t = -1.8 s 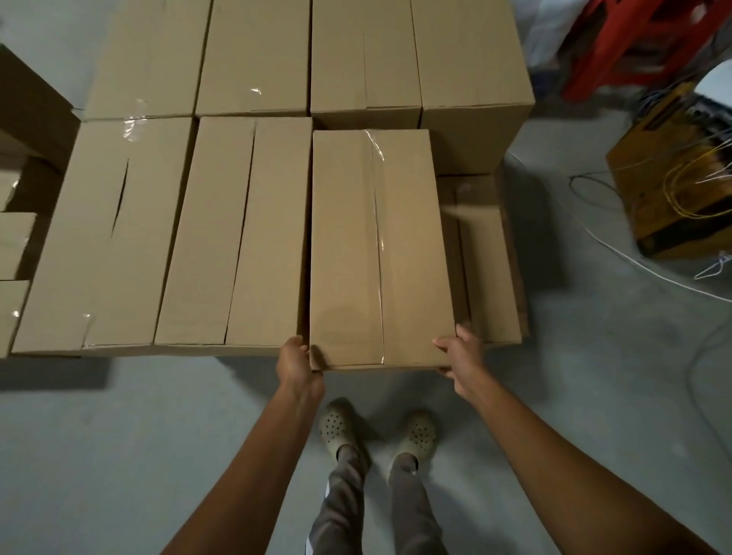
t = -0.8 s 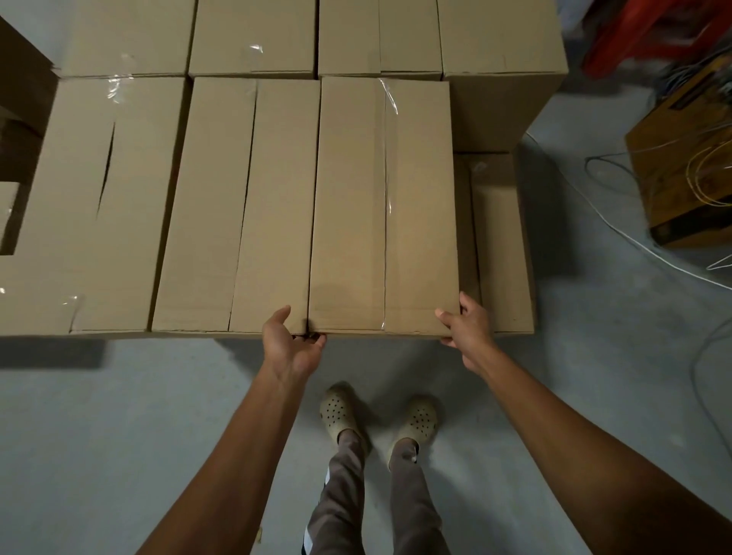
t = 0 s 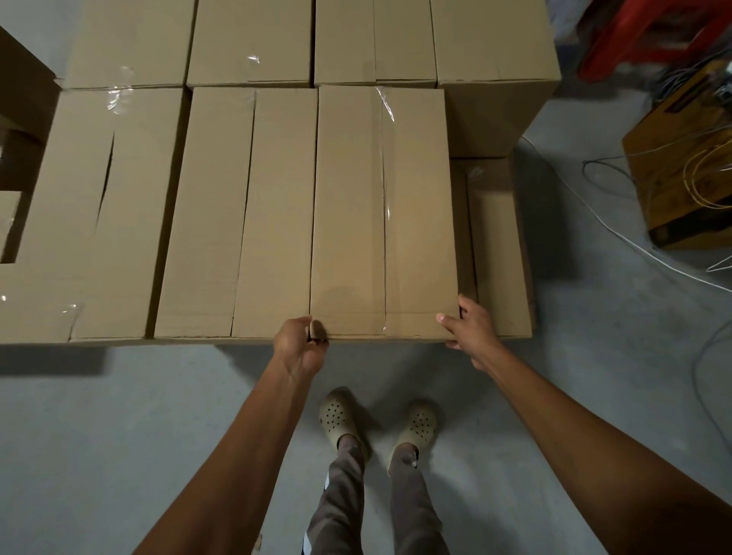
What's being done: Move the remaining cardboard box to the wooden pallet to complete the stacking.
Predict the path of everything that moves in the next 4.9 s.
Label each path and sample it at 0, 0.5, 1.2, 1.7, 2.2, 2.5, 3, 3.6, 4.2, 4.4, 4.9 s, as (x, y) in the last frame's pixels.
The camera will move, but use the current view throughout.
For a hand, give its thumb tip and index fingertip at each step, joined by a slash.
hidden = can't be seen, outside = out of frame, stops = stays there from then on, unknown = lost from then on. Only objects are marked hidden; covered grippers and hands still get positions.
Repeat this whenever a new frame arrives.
taped cardboard box: (383, 212) (382, 211) (382, 211) (395, 191) stops
left hand: (315, 322)/(319, 320) (322, 318)/(321, 322) (317, 318)/(324, 322) (213, 344)/(194, 275) outside outside outside outside outside outside outside
right hand: (437, 317)/(451, 296) (420, 326)/(461, 286) (421, 314)/(456, 288) (374, 385)/(442, 303) outside outside outside outside outside outside outside

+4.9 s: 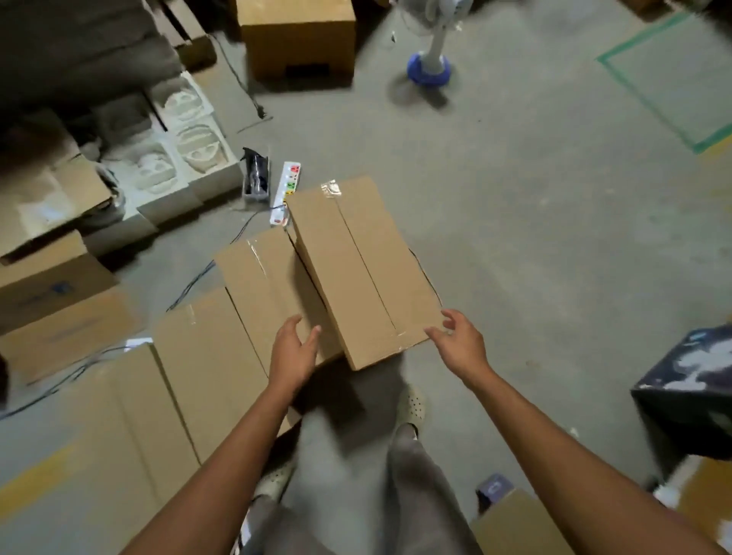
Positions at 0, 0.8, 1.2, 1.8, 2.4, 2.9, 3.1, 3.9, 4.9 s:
taped cardboard box: (364, 270) (350, 265) (338, 288) (298, 395) outside outside outside hidden hidden
left hand: (316, 327)/(300, 316) (333, 325)/(335, 335) (266, 289)/(268, 279) outside/(52, 344) unknown
right hand: (428, 326)/(443, 313) (417, 311)/(421, 318) (371, 296)/(387, 286) (235, 520)/(341, 436) unknown

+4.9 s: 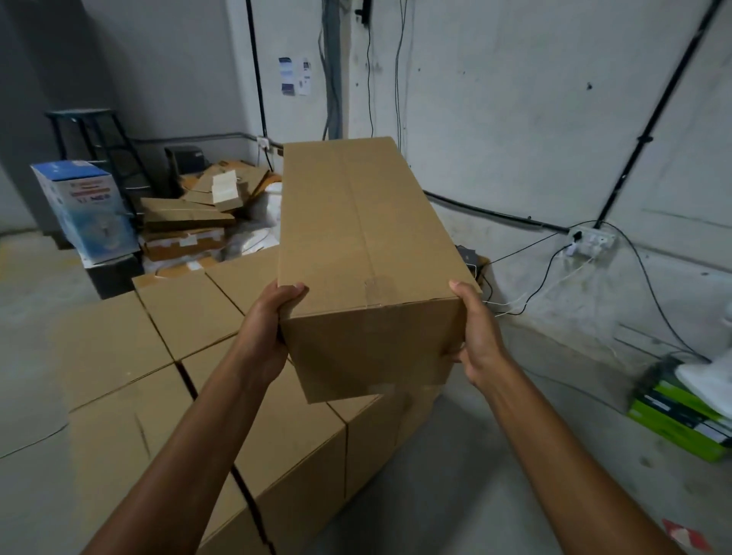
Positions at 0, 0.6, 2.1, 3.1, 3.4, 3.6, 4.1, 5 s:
taped cardboard box: (364, 266) (401, 240) (412, 321) (389, 322) stops
left hand: (304, 286)/(310, 284) (376, 240)/(376, 240) (428, 356)/(424, 352) (400, 367)/(404, 382) (398, 362)/(404, 373) (395, 361)/(401, 365) (399, 360)/(404, 372) (451, 275)/(426, 273)
right hand: (449, 281)/(436, 290) (454, 227)/(449, 233) (463, 335)/(455, 335) (447, 344)/(433, 337) (445, 345)/(430, 337) (445, 345)/(430, 336) (444, 343)/(430, 336) (468, 274)/(455, 261)

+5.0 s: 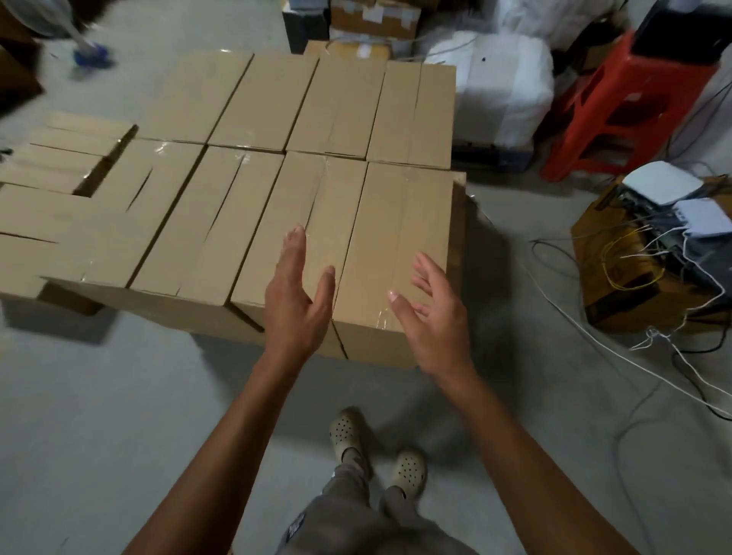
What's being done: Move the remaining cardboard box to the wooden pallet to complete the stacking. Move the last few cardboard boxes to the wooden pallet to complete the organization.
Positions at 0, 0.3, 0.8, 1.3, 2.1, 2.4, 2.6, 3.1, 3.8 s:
left hand: (329, 265)/(298, 227) (214, 324)/(164, 276) outside outside outside outside outside outside (20, 292)/(35, 289)
right hand: (392, 291)/(421, 249) (282, 326)/(302, 262) outside outside outside outside outside outside/(7, 210) (64, 253)/(67, 251)

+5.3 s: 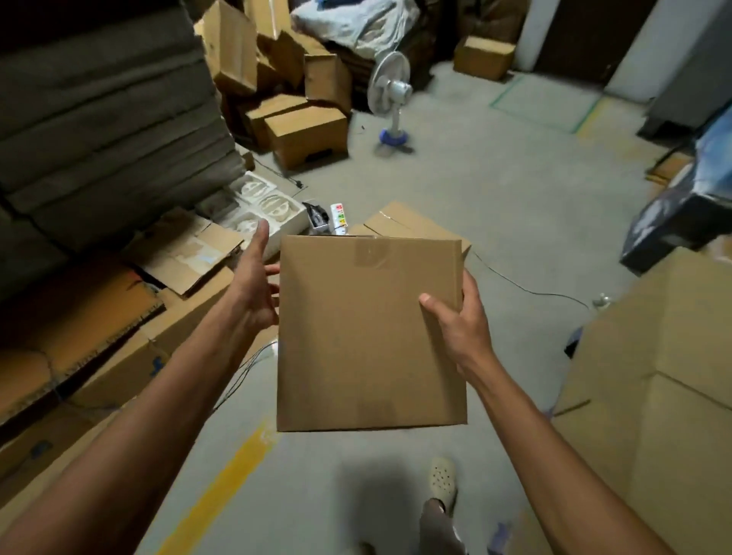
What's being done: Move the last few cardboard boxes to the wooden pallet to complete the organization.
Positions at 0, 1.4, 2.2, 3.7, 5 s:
taped cardboard box: (372, 332) outside outside outside (725, 307)
left hand: (268, 217)/(300, 261) outside outside outside outside
right hand: (422, 294)/(447, 266) outside outside outside outside

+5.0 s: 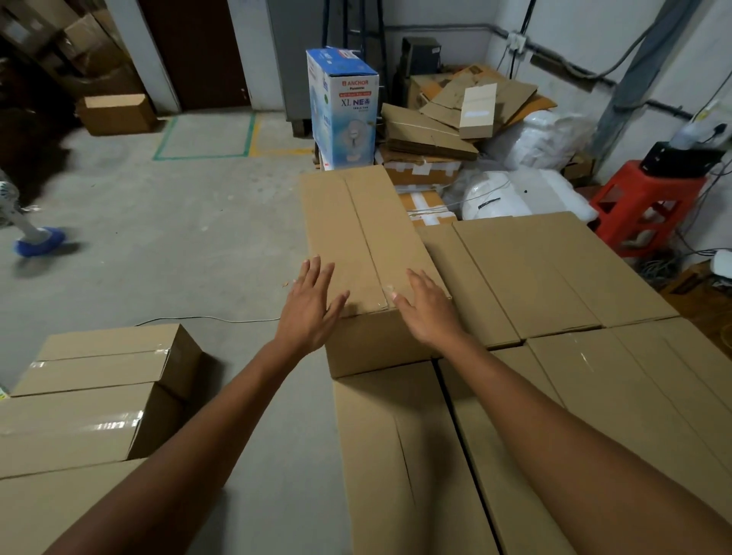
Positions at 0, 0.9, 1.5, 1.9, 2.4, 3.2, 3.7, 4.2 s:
taped cardboard box: (51, 503) (51, 503) (51, 503) (51, 503) (51, 503) (34, 523) outside outside
left hand: (345, 288)/(328, 259) outside outside outside outside outside outside outside
right hand: (394, 290)/(409, 268) outside outside (3, 494)/(35, 471) (103, 451)/(123, 443) (130, 480)/(139, 473) (17, 500)/(27, 481) outside

